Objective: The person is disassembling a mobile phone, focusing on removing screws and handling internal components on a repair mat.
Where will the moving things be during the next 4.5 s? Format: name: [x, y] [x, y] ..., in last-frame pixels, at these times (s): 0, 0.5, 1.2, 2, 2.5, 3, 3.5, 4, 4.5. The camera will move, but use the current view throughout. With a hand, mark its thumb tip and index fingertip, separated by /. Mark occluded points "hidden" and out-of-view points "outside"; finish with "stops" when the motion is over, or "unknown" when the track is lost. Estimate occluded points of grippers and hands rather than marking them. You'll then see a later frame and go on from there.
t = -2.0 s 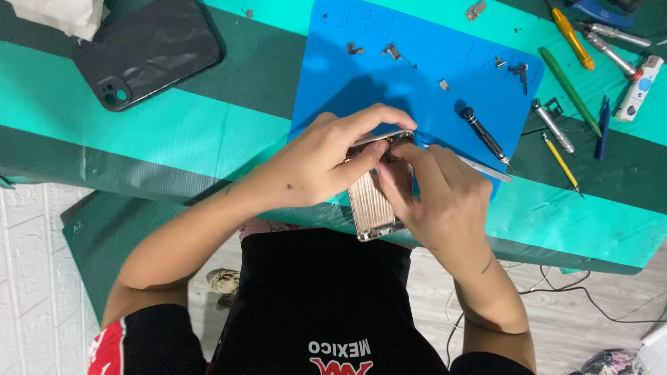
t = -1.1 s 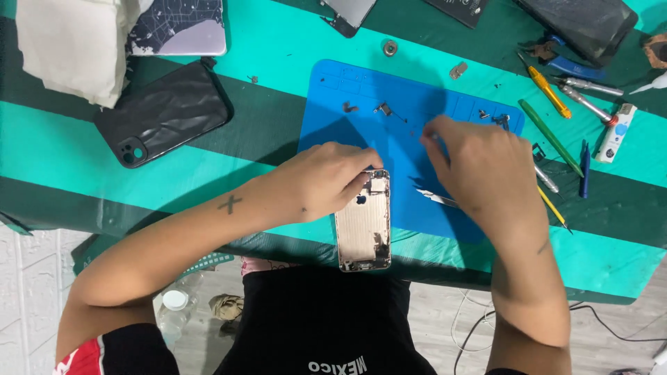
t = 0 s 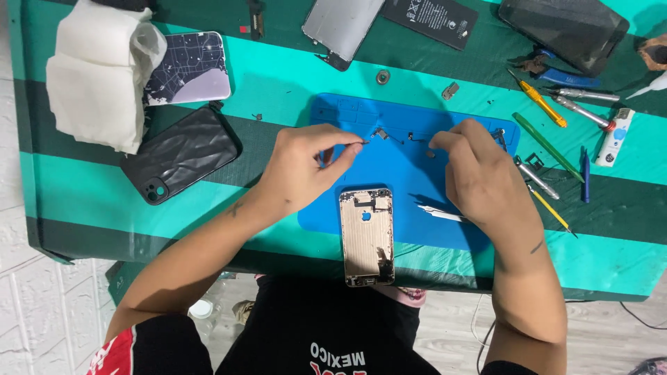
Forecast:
small dark metal bracket: [362, 143] [372, 162] [385, 180] [383, 185] [384, 192] [376, 191] [381, 196] [382, 197] [386, 201]
left hand: [353, 144]/[361, 144] [366, 172]/[369, 161] [372, 183]/[381, 177] [376, 176]/[383, 177] [375, 192]/[379, 186] [365, 182]/[371, 185] [375, 200]/[378, 199] [376, 197]/[380, 199] [380, 206]/[381, 210]
right hand: [458, 149]/[433, 140] [408, 159]/[402, 157] [394, 175]/[386, 174] [400, 183]/[388, 183] [394, 192]/[388, 194] [387, 197]/[382, 196] [398, 193]/[391, 181] [399, 203]/[391, 185] [408, 210]/[406, 196]

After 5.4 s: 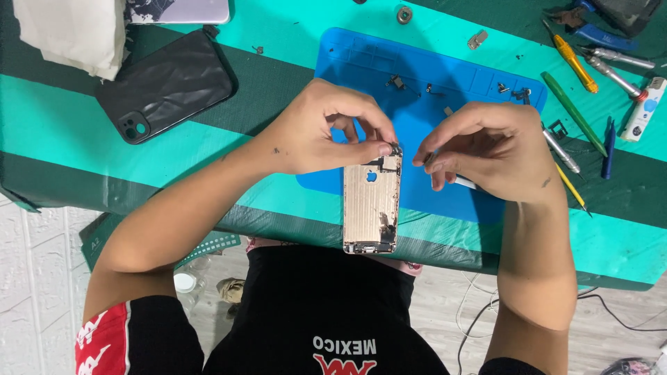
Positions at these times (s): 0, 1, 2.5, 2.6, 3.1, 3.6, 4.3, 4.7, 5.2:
small dark metal bracket: [395, 148] [398, 134] hidden hidden hidden hidden hidden hidden hidden
small silver camera bracket: [429, 158] [412, 139] [392, 152] [392, 151] [389, 150] [386, 152] hidden hidden hidden
left hand: [387, 151]/[393, 144] [391, 143]/[385, 131] [352, 116]/[357, 118] [356, 128]/[357, 134] [367, 144]/[352, 148] [364, 144]/[354, 149] [365, 141]/[356, 150] [378, 136]/[369, 136] [383, 126]/[381, 127]
right hand: [428, 167]/[432, 150] [411, 146]/[414, 132] [397, 156]/[392, 151] [396, 156]/[390, 152] [391, 156]/[391, 149] [392, 151]/[391, 152] [405, 163]/[393, 157] [456, 98]/[454, 90] [437, 93]/[447, 91]

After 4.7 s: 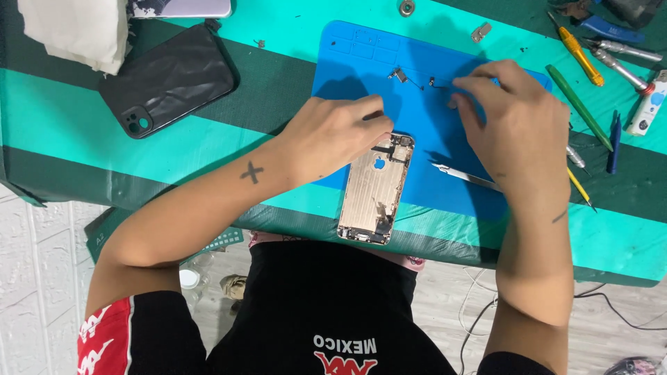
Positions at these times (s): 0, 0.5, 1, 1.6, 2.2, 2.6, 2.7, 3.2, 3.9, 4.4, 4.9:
thin black flex cable: [437, 83] [438, 85] [406, 118] [404, 121] [404, 112] [398, 112] [397, 113] [399, 123] [405, 127] [404, 135] [406, 143]
left hand: [382, 132]/[372, 131] [387, 121]/[384, 122] [400, 128]/[405, 112] [395, 121]/[400, 119] [396, 120]/[397, 111] [393, 113]/[391, 112] [393, 117]/[389, 116] [398, 129]/[386, 128] [399, 135]/[396, 129] [397, 132]/[398, 132] [402, 143]/[397, 144]
right hand: [461, 93]/[458, 85] [442, 88]/[452, 86] [417, 121]/[413, 120] [414, 126]/[411, 120] [414, 120]/[414, 119] [392, 135]/[401, 130] [408, 129]/[416, 119] [403, 122]/[404, 118] [418, 116]/[408, 117] [411, 127]/[407, 127] [415, 142]/[414, 139]

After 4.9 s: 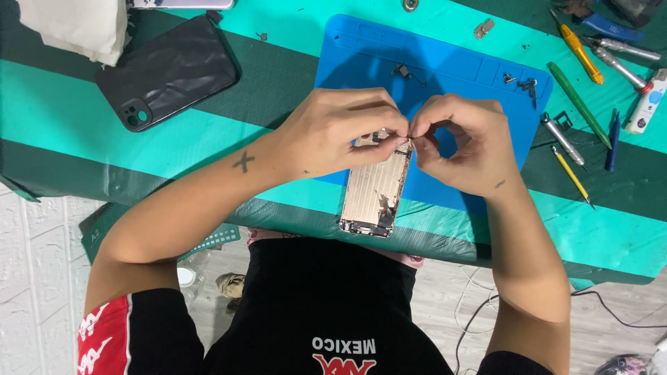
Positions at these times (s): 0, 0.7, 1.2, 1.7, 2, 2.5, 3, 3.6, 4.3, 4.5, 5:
thin black flex cable: [409, 136] [401, 129] [400, 126] [396, 125] [401, 127] [418, 148] [410, 141] [400, 133] [410, 158] [409, 173] [405, 177]
left hand: [404, 137]/[400, 137] [395, 135]/[401, 144] [388, 123]/[392, 130] [390, 131]/[389, 127] [388, 129]/[386, 128] [401, 152]/[395, 152] [404, 150]/[392, 152] [396, 143]/[377, 143] [397, 165]/[396, 150] [392, 188]/[393, 165] [390, 202]/[391, 174]
right hand: [416, 137]/[416, 134] [400, 126]/[389, 131] [413, 133]/[413, 120] [409, 140]/[408, 132] [414, 137]/[414, 130] [425, 162]/[431, 144] [416, 144]/[428, 135] [411, 144]/[411, 138] [413, 173]/[418, 162] [411, 184]/[423, 177] [407, 188]/[416, 179]

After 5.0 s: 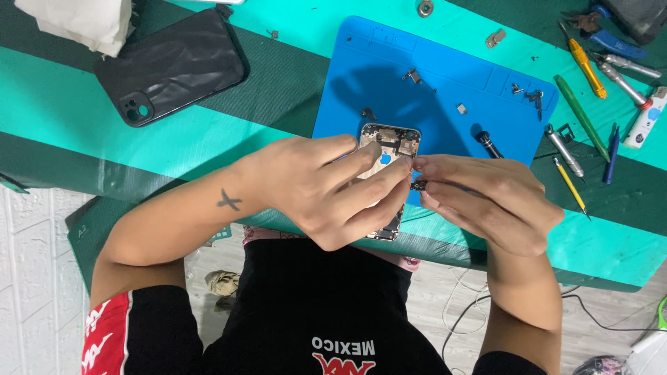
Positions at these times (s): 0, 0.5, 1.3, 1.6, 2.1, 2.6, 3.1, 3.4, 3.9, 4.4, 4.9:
thin black flex cable: [418, 184] [413, 175] [419, 159] [418, 132] [413, 125] [406, 132] stops
left hand: [402, 210]/[403, 181] [402, 213]/[402, 182] [408, 148]/[405, 156] [408, 129]/[402, 138] [401, 122]/[403, 128] [394, 129]/[360, 141] [398, 130]/[370, 145] [399, 132]/[380, 138] [392, 134]/[371, 142] [392, 137]/[387, 139] [385, 127]/[369, 148]
right hand: [418, 196]/[429, 187] [412, 193]/[417, 182] [429, 163]/[424, 161] [422, 129]/[421, 127] [426, 129]/[425, 123] [413, 140]/[415, 137] stops

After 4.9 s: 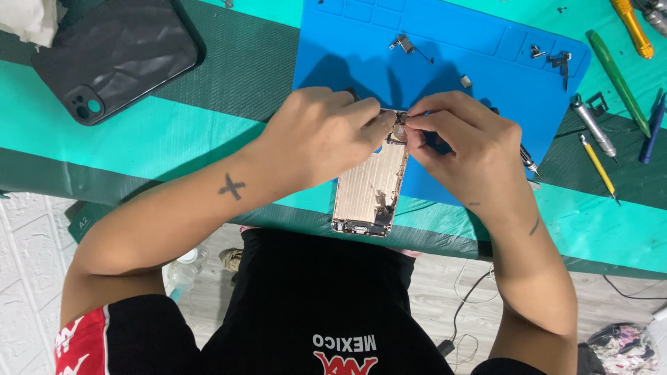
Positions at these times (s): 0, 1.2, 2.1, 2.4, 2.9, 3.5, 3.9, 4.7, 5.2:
thin black flex cable: [400, 118] [403, 120] [401, 118] [403, 118] [400, 127] [418, 129] [417, 126] [423, 133] [427, 142]
left hand: [378, 109]/[359, 135] [388, 119]/[358, 136] [392, 129]/[379, 136] [381, 115]/[359, 132] [386, 125]/[386, 119] [401, 151]/[410, 142] [407, 150]/[407, 137] [405, 150]/[417, 134] [416, 157]/[414, 141]
right hand: [409, 118]/[411, 124] [412, 122]/[414, 128] [415, 120]/[414, 117] [419, 118]/[414, 116] [401, 149]/[400, 145] [422, 129]/[426, 128] [422, 127]/[429, 126] [437, 141]/[447, 127] [439, 157]/[453, 136]

